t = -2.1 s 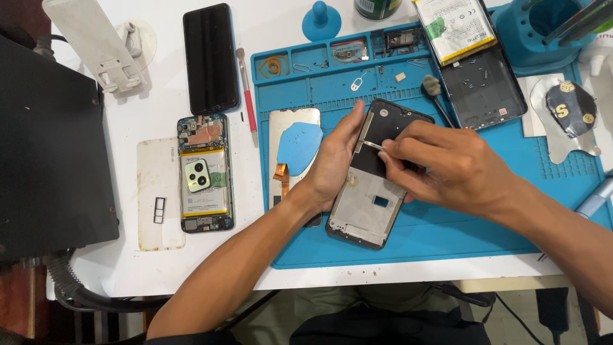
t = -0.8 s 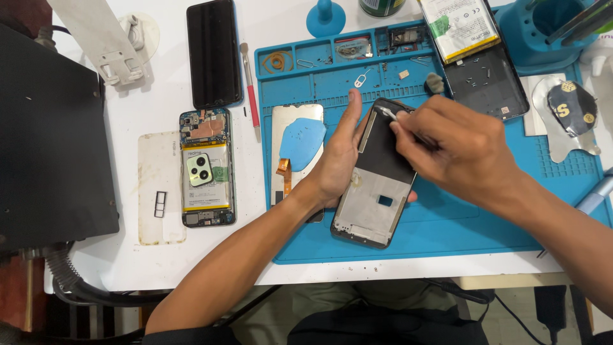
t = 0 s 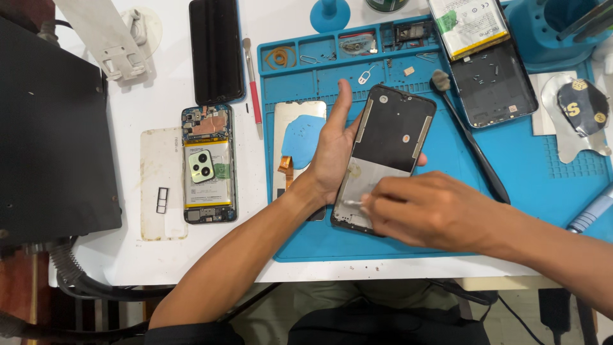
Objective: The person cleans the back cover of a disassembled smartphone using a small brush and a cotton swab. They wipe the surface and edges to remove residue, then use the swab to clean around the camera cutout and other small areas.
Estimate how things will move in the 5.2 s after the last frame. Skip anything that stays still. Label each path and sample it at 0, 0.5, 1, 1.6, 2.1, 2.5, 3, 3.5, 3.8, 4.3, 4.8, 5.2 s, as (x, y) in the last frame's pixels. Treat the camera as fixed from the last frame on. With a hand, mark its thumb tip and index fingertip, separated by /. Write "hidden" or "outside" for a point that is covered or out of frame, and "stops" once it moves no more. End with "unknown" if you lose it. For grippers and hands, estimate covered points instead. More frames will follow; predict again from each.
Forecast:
curved metal tweezers: (381, 209) (398, 188) (402, 182) (404, 177) (401, 181) (402, 178) (401, 179) (403, 180) stops
left hand: (339, 81)/(418, 109) (347, 86)/(406, 112) (346, 88)/(407, 107) (346, 87)/(409, 108) (345, 89)/(375, 95) (347, 89)/(402, 109) (345, 88)/(403, 106) (347, 88)/(406, 107) (346, 92)/(400, 108) (349, 93)/(397, 105) (349, 91)/(400, 109) (349, 92)/(402, 107)
right hand: (373, 219)/(368, 204) (380, 196)/(386, 188) (382, 187)/(389, 181) (390, 179)/(399, 174) (385, 185)/(388, 178) (384, 182)/(389, 174) (383, 181)/(392, 178) (384, 181)/(393, 178) (385, 183)/(392, 180) (387, 186)/(394, 180) (392, 195)/(394, 186) (389, 194)/(394, 186)

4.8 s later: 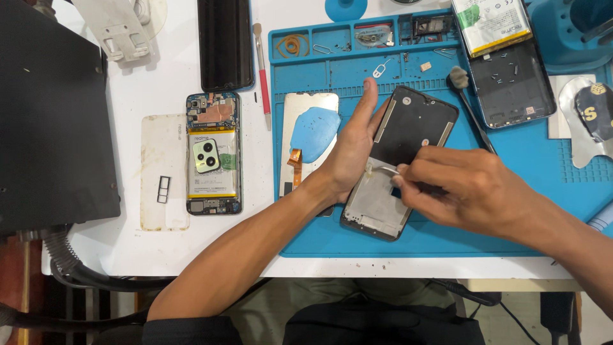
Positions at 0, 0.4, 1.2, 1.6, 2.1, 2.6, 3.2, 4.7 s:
left hand: (365, 81)/(413, 102) (364, 83)/(416, 101) (365, 81)/(415, 102) (366, 79)/(418, 101) (366, 82)/(406, 97) (366, 80)/(410, 98) (368, 81)/(419, 103) (368, 80)/(383, 82)
right hand: (404, 191)/(406, 182) (401, 190)/(405, 182) (403, 186)/(405, 179) (405, 176)/(418, 175) (402, 193)/(405, 187) (401, 199)/(405, 188) (403, 188)/(406, 181) (400, 191)/(403, 185)

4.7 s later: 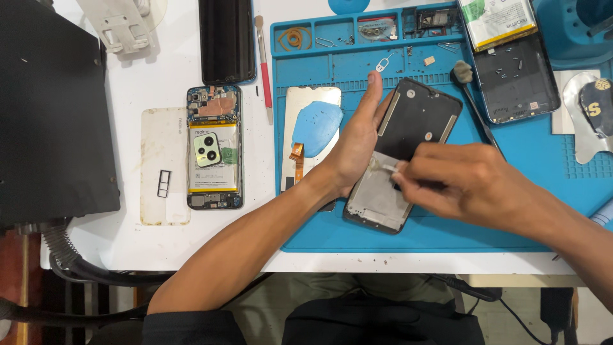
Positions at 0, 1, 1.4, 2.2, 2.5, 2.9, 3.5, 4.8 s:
curved metal tweezers: (416, 179) (420, 174) (418, 176) (414, 180) (413, 179) (413, 179) (396, 197) (397, 229)
left hand: (371, 73)/(385, 76) (369, 74)/(413, 90) (368, 75)/(406, 87) (350, 74)/(420, 93) (352, 72)/(423, 92) (352, 72)/(422, 93) (351, 73)/(434, 98) (377, 75)/(436, 119)
right hand: (402, 186)/(404, 180) (402, 184)/(404, 176) (402, 181)/(406, 177) (397, 181)/(400, 169) (392, 180)/(398, 171) (391, 178)/(401, 173) (379, 198)/(396, 199) (395, 242)/(384, 231)

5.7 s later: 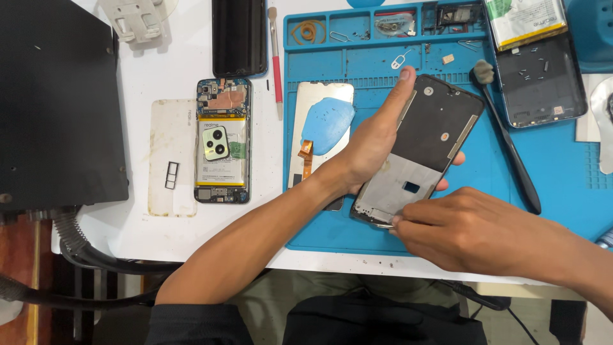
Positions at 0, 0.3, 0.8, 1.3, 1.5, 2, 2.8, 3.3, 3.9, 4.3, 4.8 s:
black and silver phone frame: (417, 153) (417, 155) (418, 155) (417, 154) (416, 155) (421, 157) (407, 156) (382, 110) (411, 113) (416, 126) (411, 134)
curved metal tweezers: (410, 231) (409, 230) (400, 227) (393, 221) (392, 222) (392, 226) (442, 148) (481, 86) (506, 80) (501, 76) (452, 125)
left hand: (403, 70)/(461, 119) (405, 71)/(462, 120) (405, 71)/(461, 120) (402, 72)/(461, 120) (401, 72)/(460, 119) (411, 78)/(466, 125) (388, 71)/(454, 116) (320, 55)/(380, 19) (347, 104)/(350, 69) (371, 143)/(353, 108) (370, 156)/(350, 125)
right hand: (412, 244)/(413, 232) (411, 242)/(405, 229) (402, 245)/(395, 225) (385, 233)/(386, 219) (381, 230)/(381, 216) (386, 238)/(393, 227) (405, 239)/(403, 227) (450, 89)/(473, 81) (458, 98)/(481, 78) (451, 91)/(484, 61) (432, 135)/(417, 98)

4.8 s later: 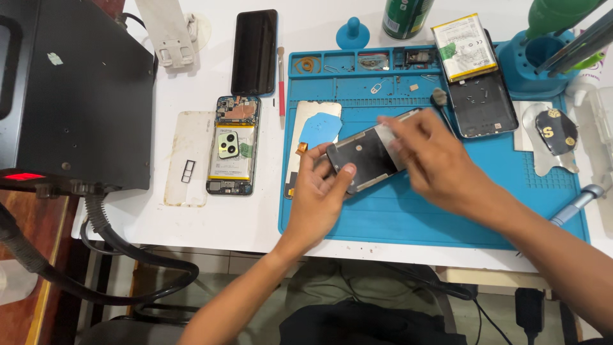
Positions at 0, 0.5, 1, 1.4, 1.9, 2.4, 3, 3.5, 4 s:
black and silver phone frame: (381, 151) (391, 158) (392, 161) (392, 161) (387, 162) (385, 162) (390, 161) (386, 161) (392, 159)
curved metal tweezers: (411, 143) (380, 176) (377, 181) (378, 176) (407, 155) (411, 154) (398, 163) (387, 173) (376, 183)
left hand: (349, 168)/(334, 146) (354, 188)/(340, 156) (356, 190)/(343, 158) stops
right hand: (397, 151)/(383, 122) (367, 183)/(363, 166) (365, 187)/(359, 173) (366, 181)/(363, 169) (391, 158)/(391, 150) (397, 155)/(398, 148) (393, 172)/(387, 155) (398, 155)/(400, 148) (369, 191)/(364, 174)

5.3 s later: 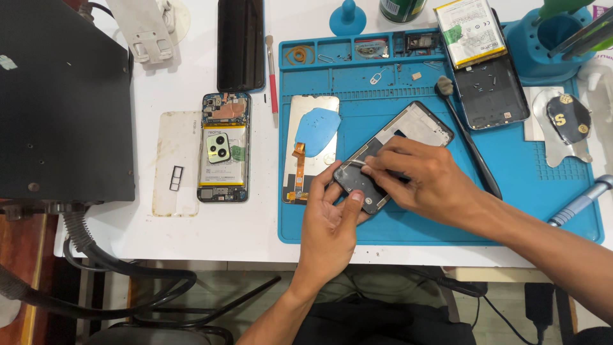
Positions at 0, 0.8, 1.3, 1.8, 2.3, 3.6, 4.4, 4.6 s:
black and silver phone frame: (393, 156) (388, 156) (390, 155) (389, 154) (388, 155) (389, 102) (382, 130) (367, 121)
curved metal tweezers: (385, 172) (436, 123) (444, 117) (445, 122) (439, 120) hidden hidden (451, 128)
left hand: (359, 194)/(343, 161) (357, 192)/(341, 162) (360, 194)/(343, 163) (359, 190)/(341, 160) (360, 193)/(343, 162) (303, 66)/(386, 55) (332, 82)/(389, 72) (320, 72)/(389, 74)
right hand: (372, 176)/(370, 167) (418, 122)/(424, 118) (429, 111)/(434, 110) (432, 121)/(438, 119) (426, 118)/(430, 115) (433, 106)/(411, 127) (379, 176)/(357, 132) (458, 111)/(472, 109)

